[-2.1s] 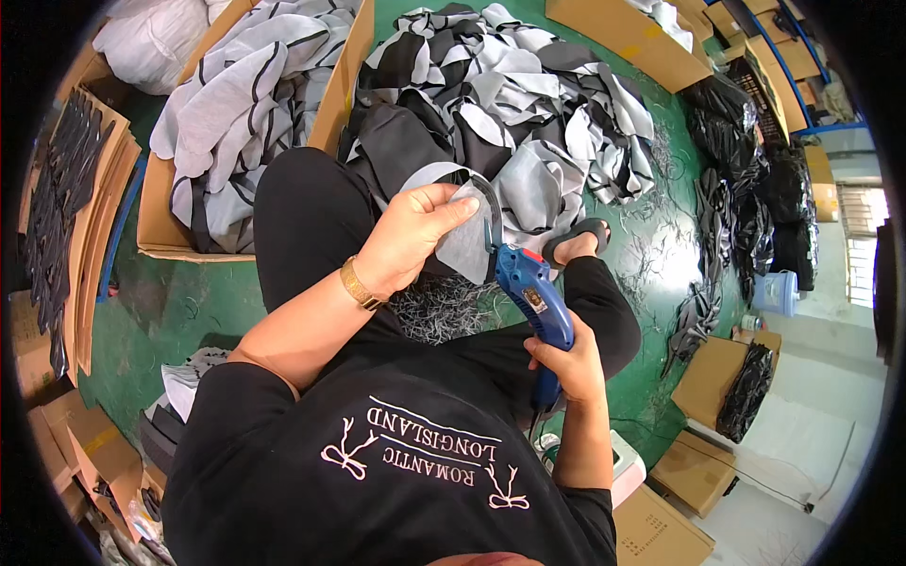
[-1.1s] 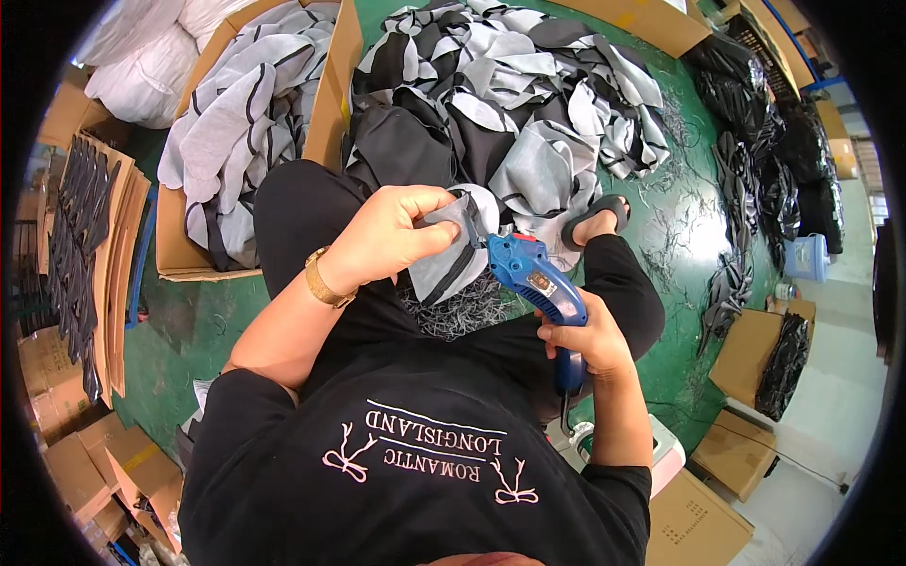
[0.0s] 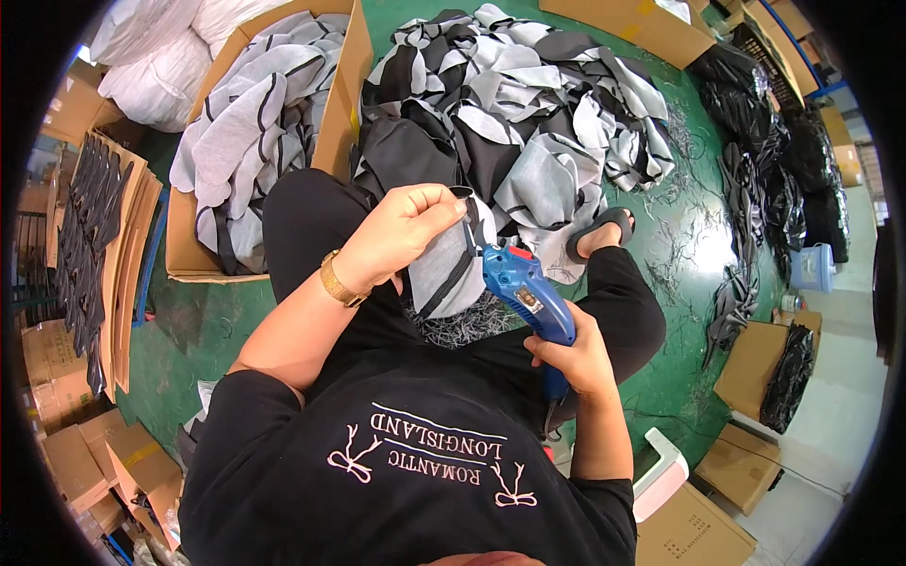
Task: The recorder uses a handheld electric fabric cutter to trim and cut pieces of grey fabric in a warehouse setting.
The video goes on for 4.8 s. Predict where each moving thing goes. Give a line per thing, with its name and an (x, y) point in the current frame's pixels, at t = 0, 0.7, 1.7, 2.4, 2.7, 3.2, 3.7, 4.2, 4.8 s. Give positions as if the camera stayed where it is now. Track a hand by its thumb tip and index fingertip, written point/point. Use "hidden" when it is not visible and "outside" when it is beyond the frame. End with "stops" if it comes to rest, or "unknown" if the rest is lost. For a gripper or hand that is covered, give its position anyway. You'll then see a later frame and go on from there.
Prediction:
blue electric fabric cutter: (532, 300) (535, 297) (527, 293) (562, 252) (659, 247) (687, 247) (679, 251) (672, 245) (685, 242)
grey fabric piece with black trim: (452, 266) (443, 277) (435, 266) (439, 271) (262, 136) (235, 131) stops
left hand: (461, 207)/(456, 227) (459, 217)/(453, 231) (451, 204)/(451, 219) (444, 209)/(445, 219) (167, 155)/(184, 142) (475, 171)/(478, 150) (545, 205)/(552, 202) (504, 189)/(509, 185) (536, 211)/(533, 207)
right hand: (528, 344)/(532, 314) (529, 344)/(531, 317) (523, 341)/(524, 313) (550, 301)/(547, 278) (637, 275)/(630, 253) (676, 274)/(664, 254) (673, 277)/(652, 262) (660, 267)/(645, 250) (670, 274)/(662, 251)

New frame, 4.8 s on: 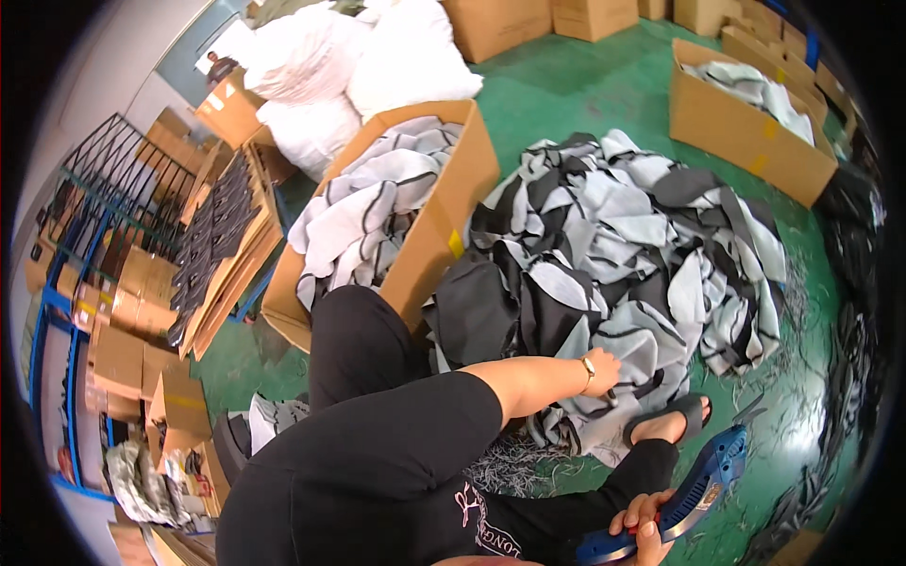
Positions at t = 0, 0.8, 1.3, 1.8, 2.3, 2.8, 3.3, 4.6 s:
blue electric fabric cutter: (697, 492) (634, 450) (613, 467) (604, 452) (567, 456) (512, 433) (519, 432) (515, 445)
grey fabric piece with black trim: (634, 357) (506, 458) (455, 471) (421, 498) (424, 388) (456, 393) (463, 383) (433, 355)
left hand: (607, 388)/(607, 381) (491, 492)/(516, 486) (421, 454)/(470, 450) (370, 460)/(413, 475) (406, 380)/(437, 385) (452, 422)/(486, 415) (467, 414)/(491, 399) (435, 360)/(450, 347)
right hand: (650, 526)/(665, 495) (604, 469)/(624, 438) (587, 500)/(598, 454) (592, 507)/(587, 465) (533, 480)/(558, 457) (472, 469)/(509, 452) (482, 469)/(519, 451) (494, 479)/(513, 470)

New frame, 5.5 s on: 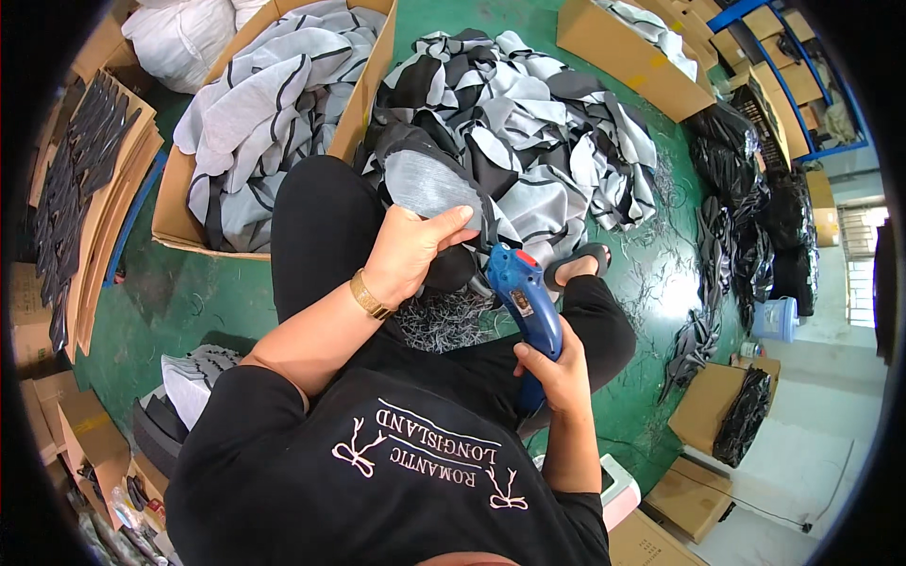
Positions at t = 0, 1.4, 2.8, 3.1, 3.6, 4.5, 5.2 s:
blue electric fabric cutter: (528, 306) (524, 248) (560, 268) (548, 237) (528, 235) (532, 312) (544, 311)
grey fabric piece with black trim: (436, 201) (465, 229) (472, 240) (495, 253) (477, 259) (464, 249) (468, 255)
left hand: (465, 208)/(467, 197) (488, 235)/(493, 226) (485, 258)/(490, 244) (506, 286)/(513, 258) (501, 246)/(509, 232) (483, 210)/(499, 194) (491, 222)/(502, 202)
right hand: (517, 345)/(528, 320) (499, 284)/(518, 261) (537, 315)/(537, 293) (530, 277)/(542, 259) (505, 281)/(522, 264) (527, 357)/(518, 335) (536, 357)/(528, 335)

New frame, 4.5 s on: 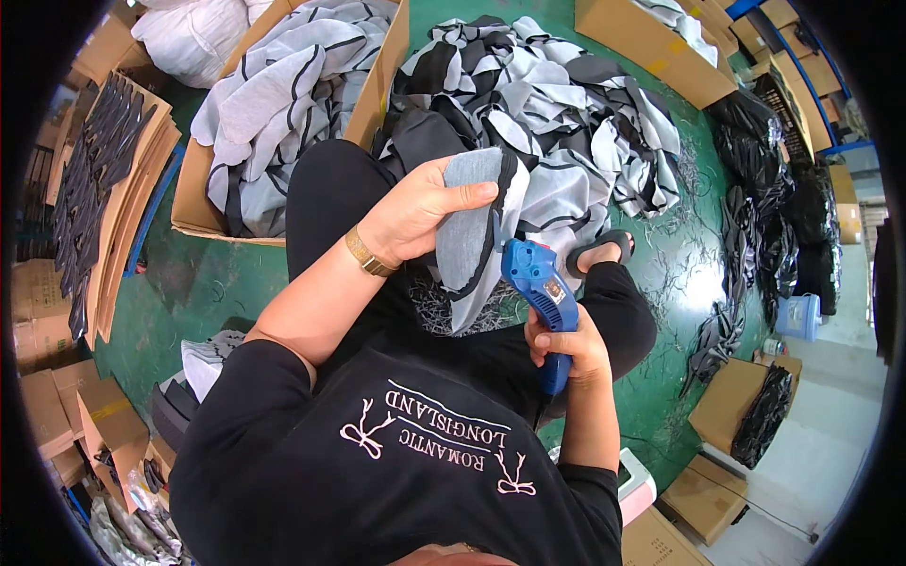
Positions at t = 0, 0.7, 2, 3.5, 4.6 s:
blue electric fabric cutter: (548, 294) (560, 293) (549, 300) (553, 286) (556, 227)
left hand: (493, 186)/(511, 171) (502, 199)/(514, 180) (500, 206)/(513, 177) (488, 211)/(485, 205) (474, 238)/(483, 227)
right hand: (541, 341)/(533, 319) (551, 341)/(544, 318) (545, 350)/(537, 328) (541, 328)/(550, 300) (540, 272)/(546, 254)

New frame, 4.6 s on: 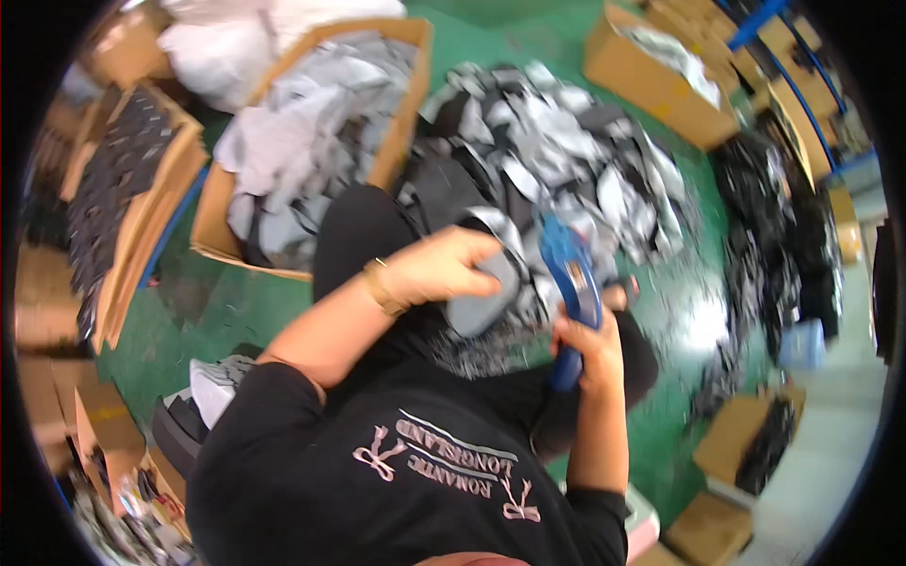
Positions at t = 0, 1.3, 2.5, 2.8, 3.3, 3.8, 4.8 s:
blue electric fabric cutter: (573, 283) (538, 273) (565, 288) (549, 282) (542, 281) (549, 290) (537, 314)
grey fabric piece with black trim: (484, 280) (505, 304) (518, 282) (506, 279) (509, 294) (516, 303) (509, 314)
left hand: (500, 292)/(508, 282) (509, 259)/(503, 282) (504, 253)/(519, 260) (497, 248)/(511, 252) (491, 249)/(505, 261) (500, 259)/(511, 273) (496, 275)/(513, 274)
right hand: (557, 324)/(563, 308) (526, 320)/(539, 299) (550, 332)/(563, 302) (540, 326)/(546, 301) (534, 326)/(536, 305) (538, 336)/(544, 303) (524, 360)/(539, 340)

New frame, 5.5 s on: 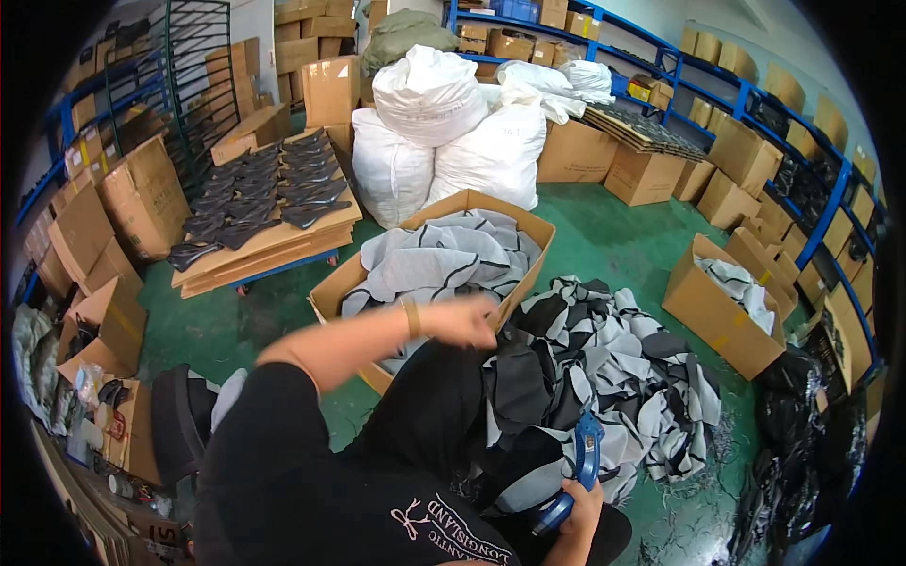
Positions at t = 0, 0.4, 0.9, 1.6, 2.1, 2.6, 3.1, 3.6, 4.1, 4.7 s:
blue electric fabric cutter: (585, 460) (591, 463) (591, 464) (593, 465) (595, 467) (592, 474) (588, 468) (588, 463) (588, 473) (571, 479)
left hand: (493, 342)/(496, 317) (335, 91)/(350, 49) (280, 65)/(305, 26) (280, 84)/(294, 52) (448, 328)/(447, 322) (460, 492)/(459, 479) (482, 445)/(474, 435) (260, 59)/(257, 43) (512, 455)/(502, 464) (555, 434)/(565, 438)
right hand: (566, 485)/(574, 476) (572, 491)/(581, 478) (571, 492)/(579, 479) (574, 489)/(582, 471) (573, 492)/(584, 478) (572, 494)/(582, 485) (572, 492)/(583, 483) (566, 487)/(576, 475) (562, 496)/(576, 486) (544, 509)/(564, 491)

